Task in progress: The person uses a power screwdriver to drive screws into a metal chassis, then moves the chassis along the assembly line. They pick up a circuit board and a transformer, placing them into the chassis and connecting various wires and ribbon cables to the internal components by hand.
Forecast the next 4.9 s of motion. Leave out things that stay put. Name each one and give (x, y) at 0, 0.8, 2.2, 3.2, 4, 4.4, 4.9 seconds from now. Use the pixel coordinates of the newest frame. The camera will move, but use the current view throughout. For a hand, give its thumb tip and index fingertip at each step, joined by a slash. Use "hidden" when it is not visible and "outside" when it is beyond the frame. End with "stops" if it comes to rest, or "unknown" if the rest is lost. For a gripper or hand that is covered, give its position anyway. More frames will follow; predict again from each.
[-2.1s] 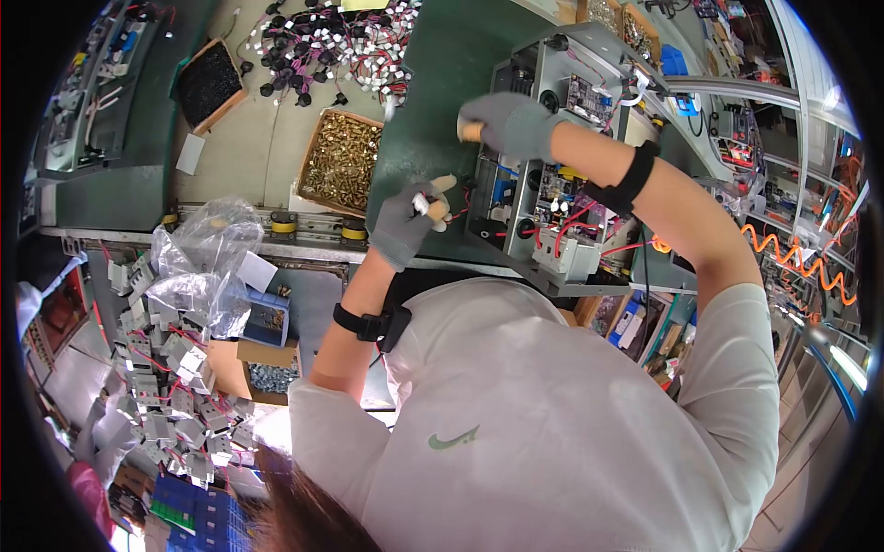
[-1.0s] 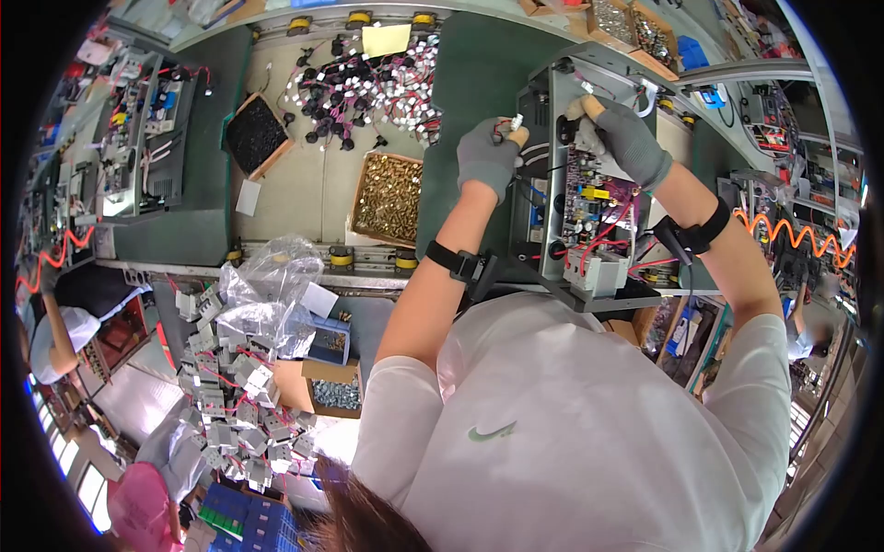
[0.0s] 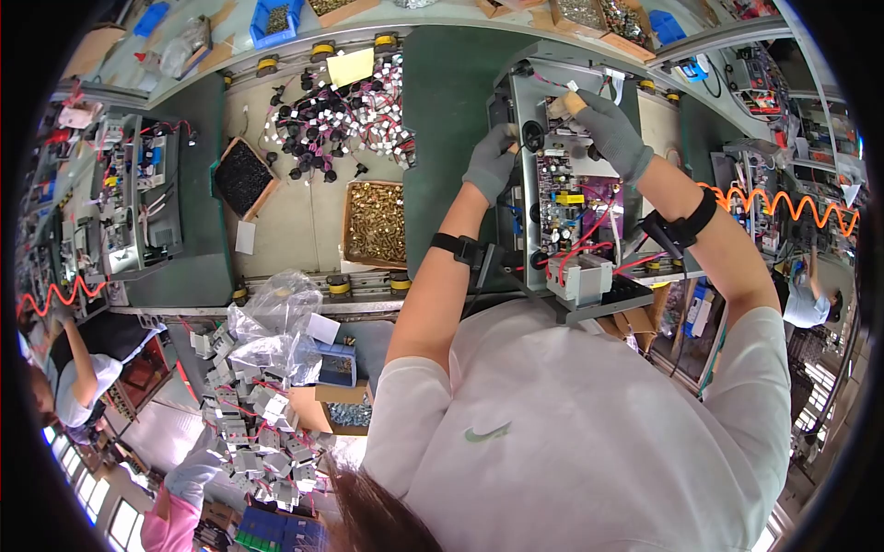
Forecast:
thin black cable with white connectors: (522, 135) hidden (513, 155) (541, 145) (461, 117) (458, 94) (503, 171)
left hand: (521, 149)/(524, 133) (531, 163)/(542, 141) (495, 159)/(499, 146) (550, 171)/(540, 152) (475, 129)/(478, 123) (463, 95)/(471, 97) (516, 195)/(504, 190)
right hand: (568, 100)/(553, 104) (570, 109)/(555, 102) (532, 131)/(540, 121) (551, 136)/(555, 120) (545, 128)/(548, 113) (540, 132)/(540, 115) (536, 133)/(536, 121)

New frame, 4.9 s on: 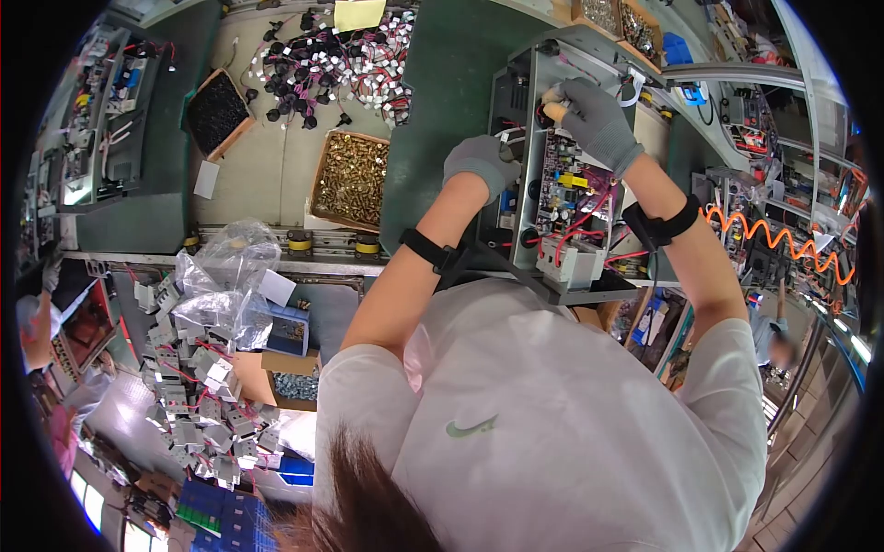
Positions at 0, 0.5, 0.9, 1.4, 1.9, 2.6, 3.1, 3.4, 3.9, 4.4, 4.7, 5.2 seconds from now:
thin black cable with white connectors: (504, 142) (496, 142) (486, 155) (464, 83) (524, 112) (544, 110) (536, 109) (535, 111) (607, 82) (613, 128) (580, 116) (575, 115)
left hand: (514, 168)/(500, 163) (507, 165)/(512, 144) (495, 172)/(506, 165) (461, 78)/(470, 84) (523, 128)/(525, 104) (531, 130)/(534, 93) (531, 129)/(530, 87) (521, 124)/(518, 79) (443, 88)/(440, 65) (556, 138)/(572, 120) (538, 97)/(540, 84) (560, 124)/(553, 108)
right hand: (552, 110)/(553, 99) (551, 116)/(552, 106) (579, 97)/(577, 81) (588, 100)/(583, 83) (584, 112)/(578, 90) (567, 109)/(561, 94) (551, 113)/(556, 104) (542, 116)/(549, 103) (630, 61)/(628, 52) (643, 137)/(640, 125) (617, 134)/(612, 121) (607, 120)/(599, 101)

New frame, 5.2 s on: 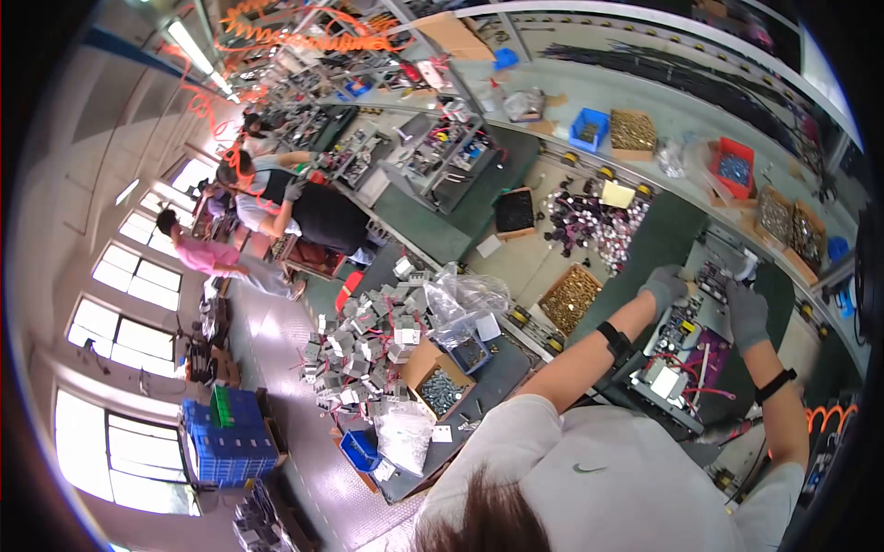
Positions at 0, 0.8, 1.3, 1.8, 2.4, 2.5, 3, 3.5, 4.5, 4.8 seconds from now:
thin black cable with white connectors: (707, 288) (714, 281) (712, 286) (711, 290) (709, 290) (709, 291) (708, 293) (705, 291) (689, 286) (693, 281)
left hand: (689, 287)/(691, 278) (683, 260)/(688, 259) (688, 282)/(697, 275) (686, 288)/(695, 280) (687, 284)/(694, 282) (687, 284)/(694, 281) (687, 285)/(695, 280) (682, 280)/(693, 273) (691, 290)/(688, 276) (696, 289)/(690, 277)
right hand: (734, 299)/(731, 284) (734, 292)/(736, 290) (735, 297)/(736, 296) (740, 298)/(737, 294) (729, 292)/(729, 295) (728, 293)/(729, 295) (729, 296)/(733, 295) (726, 298)/(732, 293) (700, 291)/(692, 277) (703, 285)/(696, 267)

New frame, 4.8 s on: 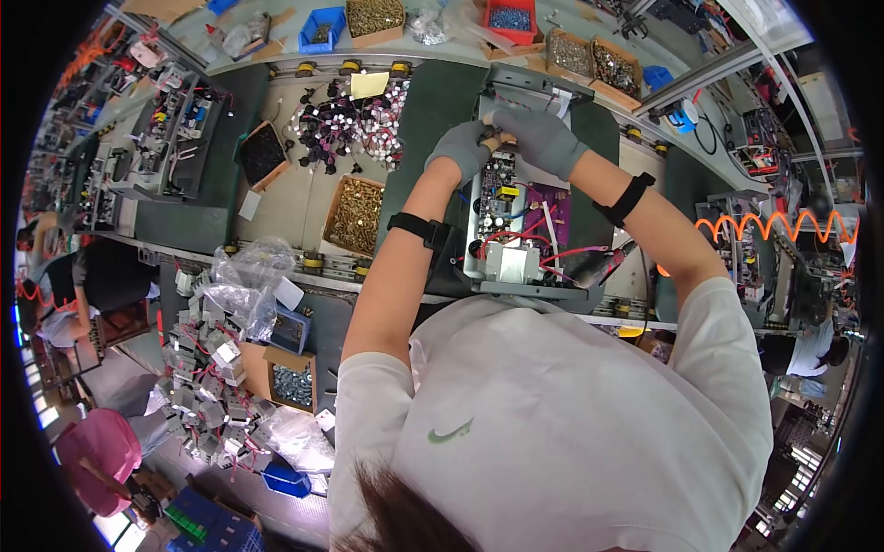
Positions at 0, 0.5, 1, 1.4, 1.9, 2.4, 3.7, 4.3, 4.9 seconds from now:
thin black cable with white connectors: (495, 141) (504, 134) (503, 141) (507, 141) (515, 145) (516, 145) (512, 141) (512, 140) hidden
left hand: (502, 147)/(489, 137) (494, 143)/(493, 135) (495, 145)/(498, 132) (494, 146)/(496, 131) (487, 158)/(499, 137) (486, 163)/(498, 138) (478, 160)/(495, 135) (483, 158)/(503, 135) (499, 147)/(507, 137)
right hand: (510, 140)/(493, 123) (518, 140)/(517, 132) (514, 135)/(507, 126) (524, 137)/(520, 126) (530, 138)/(534, 132) (527, 140)/(536, 137) (536, 156)/(532, 147) (533, 158)/(529, 152) (581, 206)/(582, 186)

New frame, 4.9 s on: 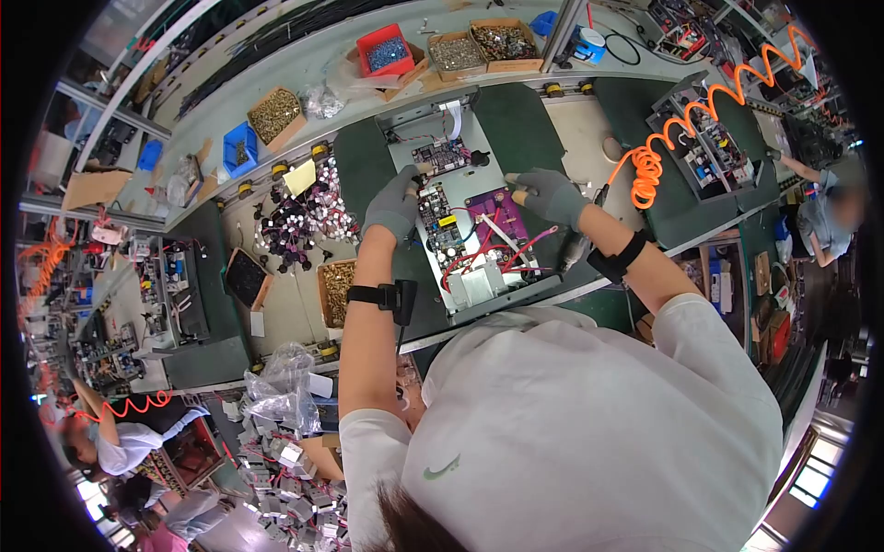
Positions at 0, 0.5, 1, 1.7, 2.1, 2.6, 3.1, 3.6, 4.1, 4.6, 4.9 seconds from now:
open metal chassis with circuit boards: (460, 203) (460, 203) (460, 203) (468, 204) (533, 186) (553, 180) stops
green conveyor work pallet: (457, 206) (457, 206) (457, 206) (457, 207) (499, 195) (508, 198) (509, 198) (505, 195) stops
left hand: (415, 187)/(418, 173) (402, 176)/(399, 170) (431, 276)/(432, 273) (455, 296)/(454, 289) (515, 278)/(513, 265) (391, 275)/(385, 272) (379, 245)/(371, 243) (356, 238)/(344, 246) (356, 250)/(348, 249) (367, 228)/(358, 233) (353, 243)/(348, 246)
right hand: (517, 196)/(511, 177) (542, 230)/(535, 218) (541, 259)/(541, 254) (561, 255)/(556, 264) (564, 264)/(570, 258) (604, 236)/(614, 244) (605, 233)/(613, 244) stops

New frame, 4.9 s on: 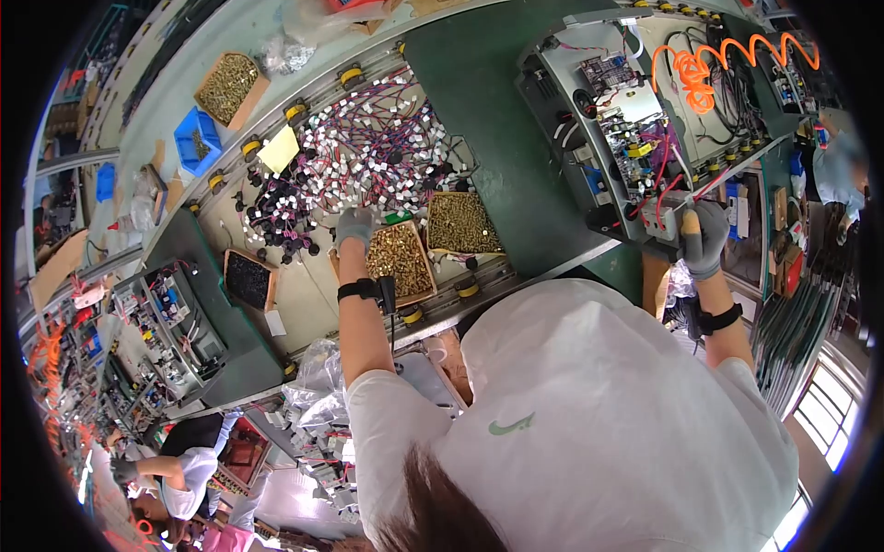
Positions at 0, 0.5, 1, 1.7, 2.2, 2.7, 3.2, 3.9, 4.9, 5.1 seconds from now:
open metal chassis with circuit boards: (617, 131) (620, 130) (641, 123) (655, 118) (660, 122) (672, 113) (687, 117) (631, 169) (590, 207) (590, 207)
green conveyor work pallet: (544, 132) (546, 132) (571, 127) (587, 122) (594, 123) (614, 101) (640, 108) (610, 163) (568, 210) (568, 210)
twisted red-blue cable with white connectors: hidden hidden hidden hidden hidden (448, 129) (418, 154) (409, 220) (512, 242) (476, 255)
left hand: (361, 210)/(356, 213) (371, 211)/(357, 206) (316, 222)/(306, 218) (382, 165)/(369, 175) (345, 153)/(337, 150) (465, 127)/(446, 123) (430, 167)/(408, 160) (391, 234)/(387, 210) (553, 294)/(543, 273) (536, 294)/(523, 273)
right hand: (688, 220)/(686, 217) (690, 219)/(690, 214) (712, 205)/(710, 196) (719, 203)/(718, 197) (713, 210)/(719, 203) (719, 206)/(717, 204) (717, 209)/(723, 218) (634, 278)/(639, 263) (598, 280)/(584, 268) (582, 290)/(572, 278)

